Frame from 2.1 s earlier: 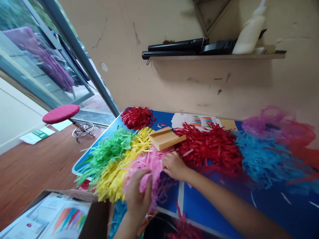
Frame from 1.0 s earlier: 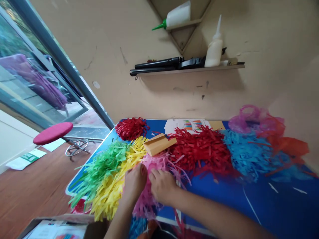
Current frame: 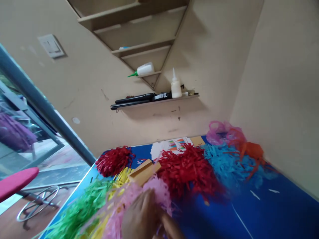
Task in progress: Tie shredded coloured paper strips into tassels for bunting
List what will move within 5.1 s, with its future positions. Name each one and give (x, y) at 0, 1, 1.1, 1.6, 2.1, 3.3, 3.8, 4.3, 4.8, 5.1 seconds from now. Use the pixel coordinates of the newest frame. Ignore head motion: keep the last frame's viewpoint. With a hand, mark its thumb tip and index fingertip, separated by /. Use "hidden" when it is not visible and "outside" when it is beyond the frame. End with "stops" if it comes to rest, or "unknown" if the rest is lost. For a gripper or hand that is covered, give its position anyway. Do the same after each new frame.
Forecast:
pink fringed paper tassel: (131, 199) (200, 209) (199, 210) (201, 212) (205, 219) (207, 217) (205, 217) (202, 218) stops
left hand: (149, 202)/(153, 192) (197, 229)/(211, 230) (192, 227)/(204, 225) outside/(204, 230) (198, 226)/(198, 227) (205, 236)/(201, 222) (199, 226)/(200, 224) (193, 220)/(195, 227) (195, 221)/(194, 232) (194, 224)/(199, 224)

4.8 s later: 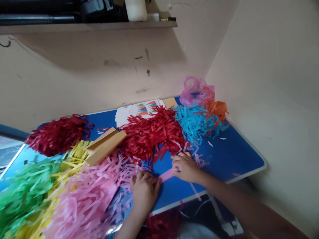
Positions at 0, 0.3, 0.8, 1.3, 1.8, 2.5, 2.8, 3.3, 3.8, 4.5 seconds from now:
pink fringed paper tassel: (166, 175) (165, 176) (163, 175) (164, 176) (163, 175) (165, 178) (165, 177) (164, 176) (167, 206) (172, 204)
left hand: (159, 177)/(158, 184) (158, 179)/(162, 178) (155, 181)/(161, 179) (156, 179)/(157, 182) (158, 181)/(163, 176) (155, 182)/(159, 183) (157, 178)/(157, 182) (158, 181)/(164, 178) (150, 204)/(157, 199) (159, 193)/(164, 191)
right hand: (173, 170)/(176, 171) (172, 175)/(172, 172) (170, 173)/(170, 176) (172, 169)/(173, 171) (168, 173)/(169, 175) (171, 174)/(173, 176) (171, 172)/(173, 174) (166, 174)/(168, 176) (157, 198)/(160, 203) (163, 194)/(165, 195)

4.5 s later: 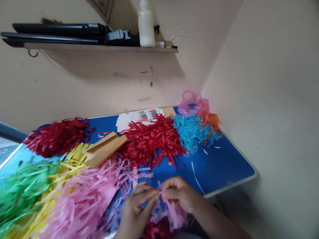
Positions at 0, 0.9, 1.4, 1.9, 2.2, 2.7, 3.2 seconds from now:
pink fringed paper tassel: (169, 204) (161, 209) (157, 211) (151, 217) (152, 217) (155, 214) hidden
thin white string: (196, 178) (196, 178) (196, 178) (196, 178) (196, 178) (196, 178) (193, 167)
right hand: (162, 195)/(163, 197) (206, 161)/(203, 161) (158, 194)/(163, 190) (156, 198)/(158, 195) (157, 198)/(159, 201) (160, 198)/(159, 203) (194, 168)/(194, 170)

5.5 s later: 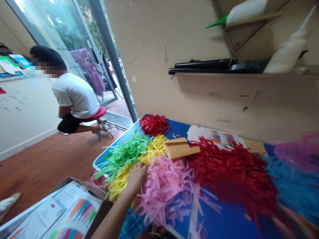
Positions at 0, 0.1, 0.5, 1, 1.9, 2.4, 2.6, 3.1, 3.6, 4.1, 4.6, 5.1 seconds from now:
yellow fringed paper tassel: hidden hidden hidden (135, 169) (134, 165) (138, 155) (149, 166) (229, 201) (236, 223) (231, 216) (231, 216) (240, 217)
left hand: (143, 173)/(146, 165) (146, 176)/(149, 164) (143, 176)/(148, 172) (147, 169)/(148, 172) (127, 153)/(130, 151) (140, 126)/(141, 125) (162, 159)/(167, 150) (202, 203)/(214, 194) (218, 221)/(227, 222) (218, 205)/(214, 210) (218, 203)/(210, 207) (229, 221)/(229, 218)

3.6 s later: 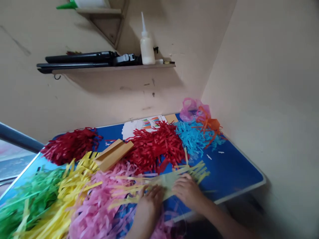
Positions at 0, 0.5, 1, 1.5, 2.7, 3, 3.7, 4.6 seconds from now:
yellow fringed paper tassel: (168, 183) (166, 181) (166, 180) (169, 177) (166, 172) (164, 173) (165, 172) (166, 176)
left hand: (159, 193)/(165, 188) (156, 182)/(155, 187) (156, 179)/(153, 187) (163, 187)/(164, 185) (162, 179)/(163, 176) (159, 176)/(162, 177) (155, 175)/(158, 174) (156, 181)/(157, 182)
right hand: (172, 190)/(170, 194) (172, 175)/(173, 179) (173, 173)/(173, 172) (179, 181)/(175, 180) (173, 170)/(173, 173) (170, 172)/(170, 173) (172, 166)/(173, 167) (175, 171)/(176, 173)

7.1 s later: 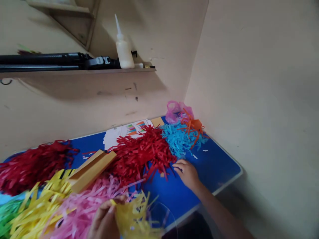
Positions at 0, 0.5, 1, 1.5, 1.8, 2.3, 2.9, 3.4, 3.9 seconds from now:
yellow fringed paper tassel: (131, 214) (144, 228) outside outside outside outside outside outside outside
left hand: (114, 203)/(122, 200) (143, 203)/(145, 205) (137, 215)/(141, 212) (143, 223)/(139, 216) (142, 235)/(139, 225) (133, 237)/(134, 232) outside outside outside
right hand: (172, 169)/(169, 169) (150, 196)/(148, 198) (144, 208)/(141, 208) (141, 224)/(141, 219) (141, 228)/(142, 225) (137, 225)/(140, 229) (134, 230)/outside (137, 231)/outside (143, 217)/(139, 216)

